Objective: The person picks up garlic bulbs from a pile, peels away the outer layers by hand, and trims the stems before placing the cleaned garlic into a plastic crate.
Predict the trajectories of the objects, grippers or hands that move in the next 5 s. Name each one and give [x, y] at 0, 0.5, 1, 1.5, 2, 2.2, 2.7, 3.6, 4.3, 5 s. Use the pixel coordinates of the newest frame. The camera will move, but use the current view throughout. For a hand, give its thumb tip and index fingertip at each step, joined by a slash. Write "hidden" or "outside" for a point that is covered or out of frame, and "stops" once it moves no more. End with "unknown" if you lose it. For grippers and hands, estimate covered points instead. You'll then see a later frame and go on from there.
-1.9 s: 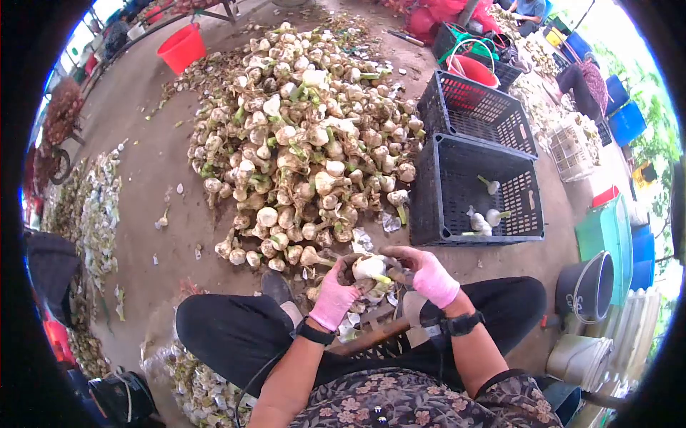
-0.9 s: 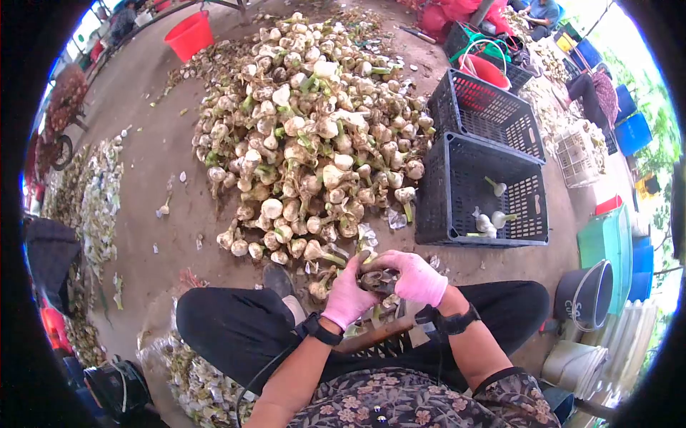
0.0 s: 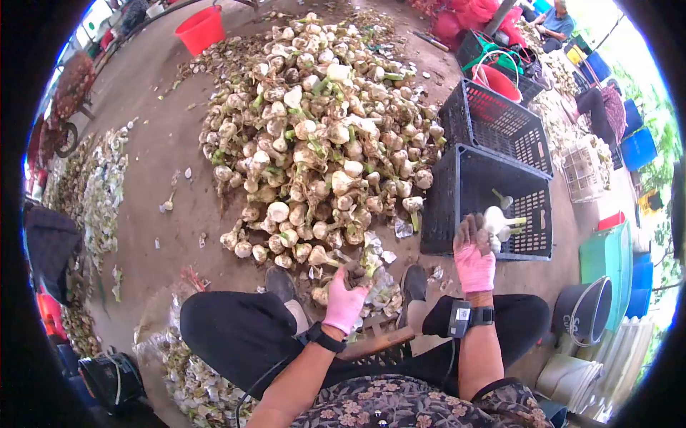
white garlic bulb with short stem: [494, 219] [481, 207] stops
large garlic bulb with green stem: hidden [358, 199] [355, 256] [354, 276] [362, 272] [361, 274] [367, 279] [400, 298] [393, 288] [392, 289]
small knife: hidden hidden hidden [378, 251] [385, 248] [387, 247] hidden hidden [406, 277] hidden
left hand: [368, 287]/[356, 264] [370, 283]/[361, 263] [359, 282]/[340, 250] [367, 285]/[349, 252] [374, 285]/[352, 250] [373, 284]/[349, 254] [374, 286]/[356, 258] [386, 305]/[378, 265] [381, 291]/[379, 265] [365, 275]/[383, 268]
right hand: [452, 241]/[449, 227] [360, 229]/[356, 212] [367, 257]/[362, 248] [364, 251]/[367, 235] [382, 259]/[382, 239] [376, 255]/[384, 230] [388, 258]/[386, 235] [412, 256]/[410, 244] [408, 281]/[400, 269] [419, 287]/[404, 266]

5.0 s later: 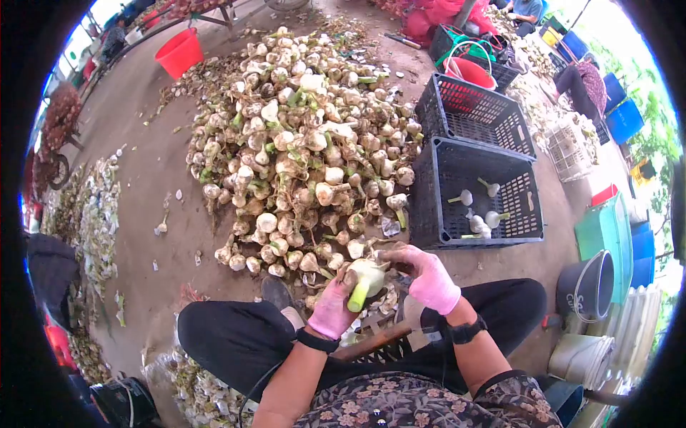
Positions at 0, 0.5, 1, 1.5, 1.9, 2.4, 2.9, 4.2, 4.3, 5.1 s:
large garlic bulb with green stem: [366, 278] [367, 281] [365, 284] [369, 291] [403, 256] [461, 209] stops
garlic bulb with long green stem: [356, 248] [356, 248] [356, 248] [356, 248] [356, 248] [356, 248] [351, 256] [355, 267] [356, 270] [369, 278]
small knife: hidden hidden [383, 290] hidden hidden hidden hidden [386, 275] [387, 274] hidden
left hand: [347, 271]/[366, 264] [352, 280]/[369, 272] [362, 284]/[363, 270] [379, 304]/[369, 275] [369, 282]/[353, 258] [345, 273]/[334, 257] [341, 269]/[332, 256] [349, 271]/[346, 255] [338, 264]/[350, 258] [375, 300]/[363, 263]
right hand: [403, 278]/[385, 259] [408, 275]/[388, 261] [392, 282]/[384, 271] [399, 285]/[385, 269] [420, 254]/[404, 245] [367, 266]/[368, 255] [357, 264]/[361, 243] [387, 273]/[378, 252] [385, 274]/[379, 254] [406, 268]/[399, 246]

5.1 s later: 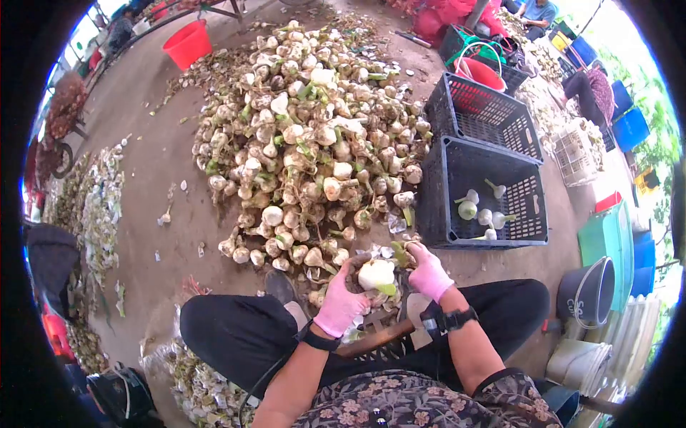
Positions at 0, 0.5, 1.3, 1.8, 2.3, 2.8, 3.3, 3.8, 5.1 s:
garlic bulb with long green stem: [375, 275] [370, 271] [372, 270] [379, 272] [479, 191] stops
round stemless garlic bulb: hidden hidden hidden hidden [350, 261] [354, 267] [361, 257] [356, 272] [366, 274]
left hand: [382, 297]/[371, 259] [381, 283]/[368, 256] [374, 278]/[363, 257] [357, 271]/[357, 259] [372, 302]/[369, 283] [346, 275]/[334, 261] [357, 269]/[348, 249] [364, 280]/[352, 252] [372, 281]/[355, 254]
right hand: [412, 266]/[407, 244] [402, 277]/[398, 258] [413, 276]/[405, 256] [377, 284]/[378, 250] [379, 251]/[376, 240] [359, 272]/[360, 259] [386, 252]/[381, 246] [364, 269]/[364, 257] [385, 282]/[379, 276]

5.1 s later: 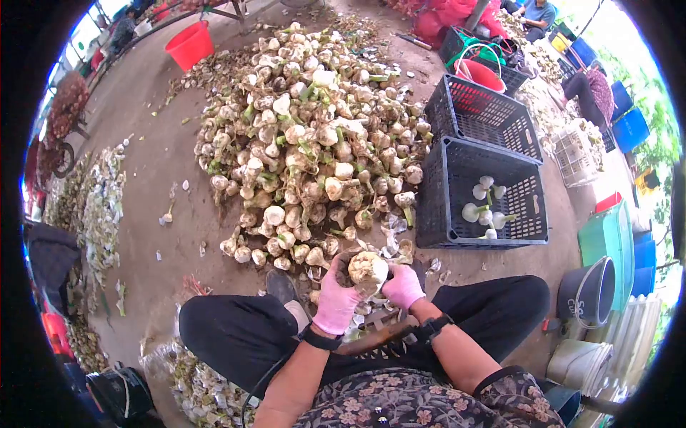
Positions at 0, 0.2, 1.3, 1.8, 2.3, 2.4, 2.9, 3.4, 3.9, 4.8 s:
round stemless garlic bulb: [368, 271] [363, 268] [370, 269] [367, 273] [377, 275] [376, 268] [402, 294] [378, 275] [384, 287] [378, 286]
left hand: [373, 278]/[357, 251] [372, 280]/[358, 249] [376, 283]/[364, 257] [381, 284]/[364, 262] [378, 289]/[372, 263] [375, 282]/[367, 256] [392, 303]/[390, 276] [384, 287]/[374, 264] [389, 302]/[387, 279] [387, 298]/[375, 275]
right hand: [386, 280]/[380, 274] [400, 268]/[387, 250] [404, 271]/[390, 256] [397, 282]/[386, 271] [406, 265]/[397, 254] [403, 270]/[393, 253] [399, 261]/[401, 255] [410, 281]/[391, 263] [403, 273]/[401, 267] [408, 292]/[398, 281]

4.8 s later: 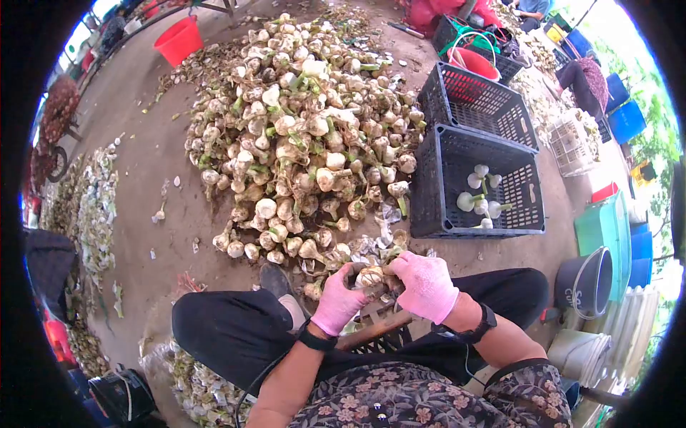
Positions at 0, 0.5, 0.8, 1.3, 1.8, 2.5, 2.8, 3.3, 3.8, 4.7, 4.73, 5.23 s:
round stemless garlic bulb: [371, 280] [381, 286] [374, 264] [447, 169] stops
small garlic bulb with green stem: [343, 224] [343, 224] [343, 224] [343, 224] [339, 234] [348, 262] [350, 262] [347, 260] [359, 262] [362, 264] [362, 264] [372, 264]
small knife: hidden hidden [399, 272] hidden hidden hidden hidden hidden [381, 249] [378, 270] [379, 269] hidden
left hand: [381, 292]/[368, 268] [390, 307]/[382, 272] [389, 290]/[370, 251] [376, 290]/[376, 270] [355, 263]/[347, 246] [351, 281]/[345, 248] [350, 282]/[345, 246] [328, 250]/[354, 250] [360, 280]/[354, 253] [362, 271]/[359, 252] [362, 271]/[360, 252] [367, 270]/[367, 251]
right hand: [402, 285]/[392, 274] [411, 260]/[400, 250] [387, 270]/[379, 250] [387, 225]/[385, 216] [341, 237]/[341, 227] [349, 251]/[349, 248] [360, 255]/[360, 252] [369, 263]/[369, 254] [387, 252]/[380, 239] [390, 266]/[380, 257] [389, 266]/[381, 257] [407, 257]/[395, 242]

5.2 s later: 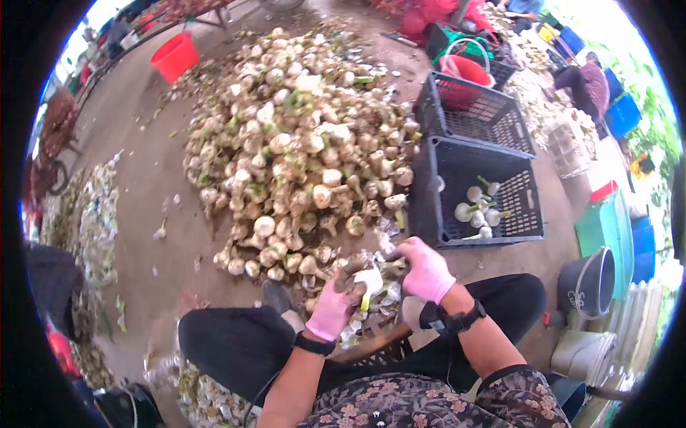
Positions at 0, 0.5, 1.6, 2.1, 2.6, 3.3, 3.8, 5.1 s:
round stemless garlic bulb: [439, 183] [439, 183] [476, 79] hidden hidden hidden hidden hidden
small garlic bulb with green stem: [369, 281] [503, 130] [454, 113] [454, 113] hidden hidden hidden hidden
garlic bulb with thick green stem: [394, 202] [394, 202] hidden [385, 237] [355, 262] [352, 274] [357, 276] [347, 276]
left hand: [364, 288]/[363, 268] [372, 268]/[368, 258] [368, 273]/[365, 261] [350, 271]/[341, 249] [369, 280]/[342, 247] [366, 294]/[342, 256] [327, 264]/[357, 261] [320, 271]/[334, 259]
right hand: [404, 272]/[391, 258] [484, 156]/[480, 153] [380, 182]/[381, 167] [382, 230]/[378, 235] [372, 248]/[367, 235] [373, 274]/[362, 252] [395, 273]/[385, 255] [381, 300]/[379, 295]

